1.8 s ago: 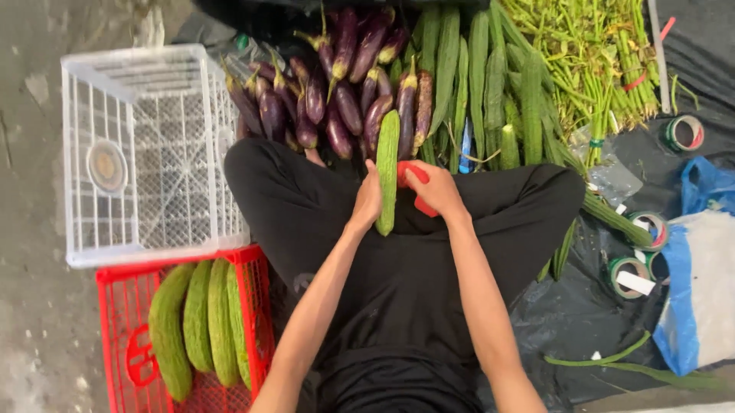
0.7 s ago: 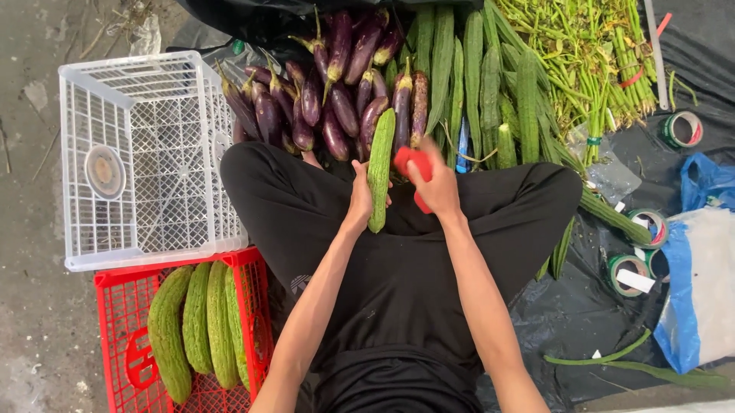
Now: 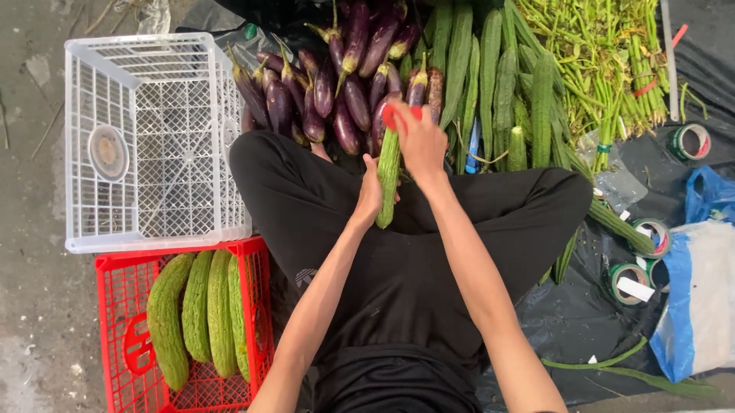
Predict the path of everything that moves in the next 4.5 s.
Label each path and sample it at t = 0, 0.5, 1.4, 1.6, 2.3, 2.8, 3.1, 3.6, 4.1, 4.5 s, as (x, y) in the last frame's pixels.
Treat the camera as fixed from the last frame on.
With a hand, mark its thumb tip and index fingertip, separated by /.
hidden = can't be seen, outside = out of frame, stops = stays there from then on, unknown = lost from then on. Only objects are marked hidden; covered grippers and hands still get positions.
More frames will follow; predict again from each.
red cloth: (399, 116) (402, 151) (396, 132) (396, 113) (409, 121) (400, 173) (402, 170) (405, 167) (407, 168) (408, 175)
left hand: (363, 155)/(387, 158) (363, 153)/(387, 156) (364, 151)/(380, 150) (361, 152)/(381, 150) (363, 152)/(380, 145) (354, 155)/(380, 147) (356, 156)/(380, 146) (359, 152)/(381, 139) (365, 155)/(381, 142) (370, 155)/(392, 170)
right hand: (394, 117)/(391, 102) (396, 140)/(395, 118) (385, 140)/(382, 119) (385, 114)/(390, 100) (400, 104)/(406, 93) (388, 164)/(393, 140) (392, 161)/(397, 137) (394, 159)/(401, 137) (398, 155)/(403, 132) (418, 155)/(403, 142)

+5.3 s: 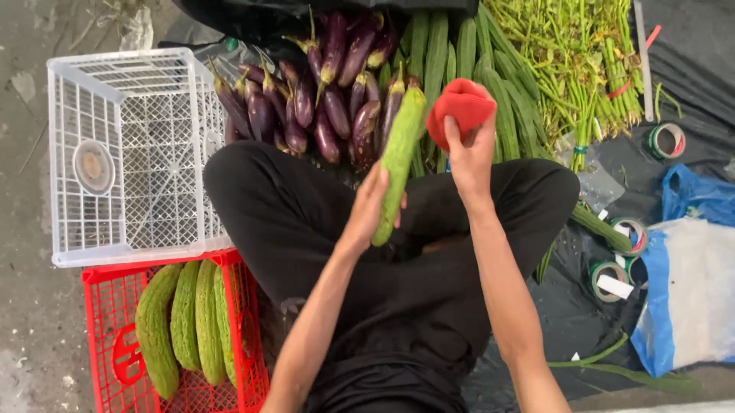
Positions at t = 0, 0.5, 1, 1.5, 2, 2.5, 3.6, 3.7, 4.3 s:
light green bumpy gourd: (397, 164) (390, 185) (385, 190) (395, 159) (386, 150) (384, 154) (384, 159) (389, 152) (395, 160)
red cloth: (459, 110) (409, 146) (412, 151) (426, 151) (399, 125) (397, 132) (390, 154) (389, 151) (408, 150)
left hand: (382, 170)/(394, 157) (376, 194)/(385, 174) (358, 184)/(390, 185) (399, 155)/(399, 155) (364, 146)/(388, 136) (363, 149)/(383, 139) (350, 151)/(385, 147) (356, 151)/(381, 155) (369, 142)/(397, 142)
right hand: (442, 116)/(466, 87) (403, 157)/(411, 127) (401, 155)/(412, 149) (407, 164)/(420, 128) (381, 133)/(385, 100) (376, 142)/(390, 97) (387, 141)/(378, 148) (377, 155)/(375, 121) (398, 119)/(396, 110)

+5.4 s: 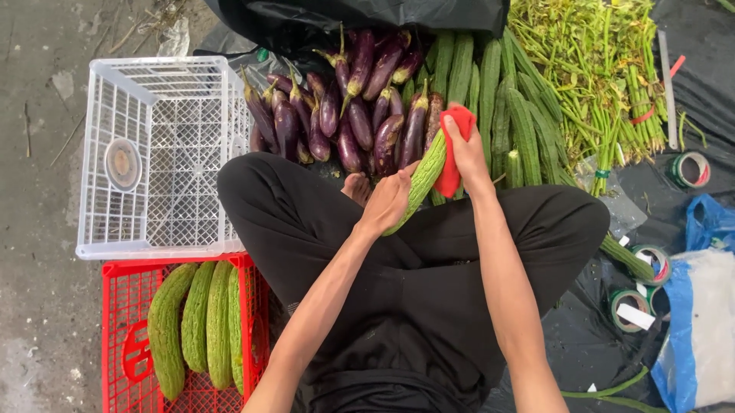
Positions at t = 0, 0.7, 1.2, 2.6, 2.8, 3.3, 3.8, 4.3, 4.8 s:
light green bumpy gourd: (425, 176) (410, 174) (436, 177) (424, 169) (413, 172) (413, 184) (401, 175) (388, 165) (387, 159)
red cloth: (454, 142) (410, 159) (469, 144) (455, 139) (426, 152) (428, 172) (416, 172) (402, 159) (404, 157)
left hand: (394, 163)/(420, 159) (384, 163)/(403, 167) (409, 175)/(430, 163) (434, 194)/(420, 150) (420, 195)/(407, 155) (421, 203)/(405, 173) (408, 198)/(389, 161) (401, 191)/(385, 150) (402, 192)/(384, 147)
right hand: (447, 114)/(446, 109) (391, 163)/(395, 136) (461, 115)/(472, 104) (428, 139)/(445, 109) (416, 146)/(425, 122) (410, 169)/(424, 134) (405, 173)/(411, 149) (391, 161)/(400, 136) (391, 169)/(401, 136)

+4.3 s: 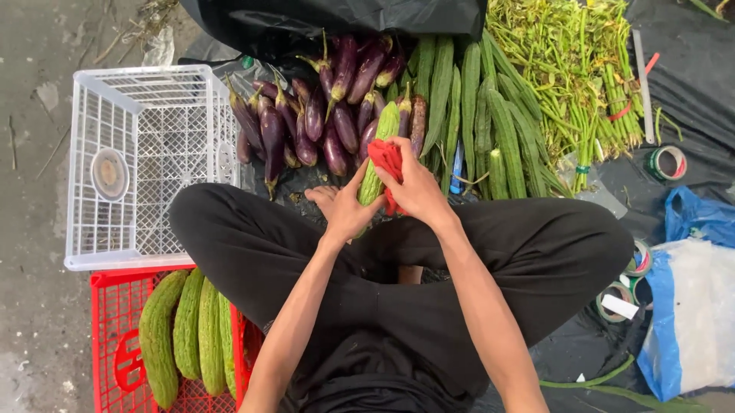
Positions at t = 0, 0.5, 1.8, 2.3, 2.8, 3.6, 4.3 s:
light green bumpy gourd: (374, 172) (373, 167) (358, 189) (380, 185) (389, 176) (380, 183) (370, 172)
red cloth: (387, 166) (388, 166) (363, 217) (409, 164) (383, 200) (396, 146) (384, 163)
left hand: (388, 198)/(371, 157) (389, 199)/(370, 154) (377, 228)/(360, 190) (386, 225)/(370, 181) (390, 220)/(381, 206) (380, 216)/(372, 179) (350, 183)/(365, 176)
right hand: (376, 169)/(384, 143) (376, 178)/(385, 144) (364, 230)/(352, 211) (401, 170)/(413, 140) (380, 217)/(377, 189) (409, 160)/(392, 139) (394, 171)/(378, 146)

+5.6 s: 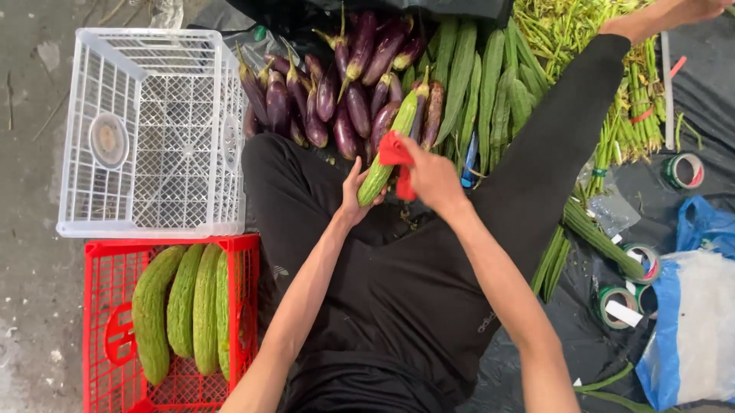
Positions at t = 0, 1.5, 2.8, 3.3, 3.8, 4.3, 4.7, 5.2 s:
light green bumpy gourd: (387, 150) (397, 150) (390, 143) (392, 142) (388, 140) (388, 135) (386, 139) (389, 143)
red cloth: (397, 157) (401, 148) (377, 183) (375, 194) (413, 135) (382, 176) (386, 166) (390, 157)
left hand: (356, 154)/(386, 170) (373, 155)/(394, 173) (334, 154)/(390, 172) (367, 160)/(386, 166) (368, 151)/(386, 164) (360, 149)/(383, 159) (361, 151)/(378, 164) (364, 154)/(381, 165)
right hand: (411, 165)/(398, 138) (417, 157)/(400, 123) (391, 175)/(380, 171) (394, 188)/(379, 184) (424, 134)/(406, 119) (382, 166)/(375, 164) (388, 162)/(368, 159) (391, 153)/(375, 153)

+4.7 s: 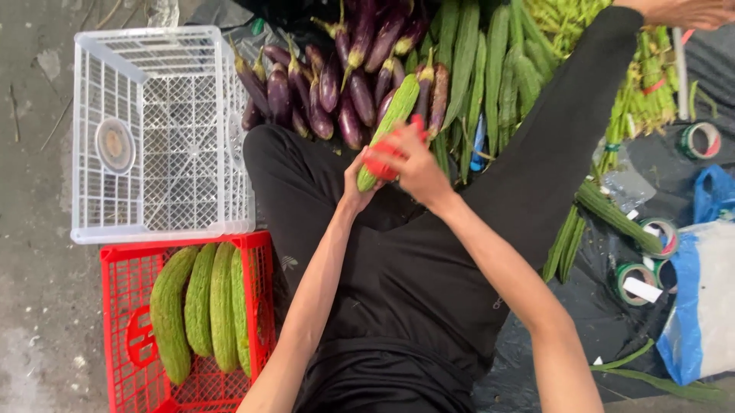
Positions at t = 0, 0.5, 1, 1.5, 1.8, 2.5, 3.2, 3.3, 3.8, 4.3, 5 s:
light green bumpy gourd: (387, 131) (391, 135) (387, 130) (386, 134) (385, 129) (386, 127) (378, 126) (384, 122) (381, 126) (376, 133) (376, 142)
red cloth: (388, 158) (392, 149) (365, 161) (401, 117) (368, 163) (376, 160) (366, 178) (370, 168) (366, 177) (380, 154) (380, 165)
left hand: (363, 144)/(381, 157) (366, 147)/(383, 158) (339, 142)/(373, 150) (360, 145)/(379, 161) (356, 149)/(369, 160) (358, 152)/(377, 165) (382, 168)/(372, 160) (380, 160)/(385, 166) (359, 151)/(385, 171) (352, 154)/(380, 174) (355, 159)/(385, 177)
right hand: (390, 154)/(370, 152) (393, 146)/(377, 146) (353, 192)/(344, 186) (399, 130)/(389, 128) (358, 187)/(347, 183) (356, 207)/(353, 184) (359, 191)/(348, 189) (364, 180)/(354, 180) (364, 194)/(351, 192) (376, 169)/(366, 157) (389, 177)/(370, 161)

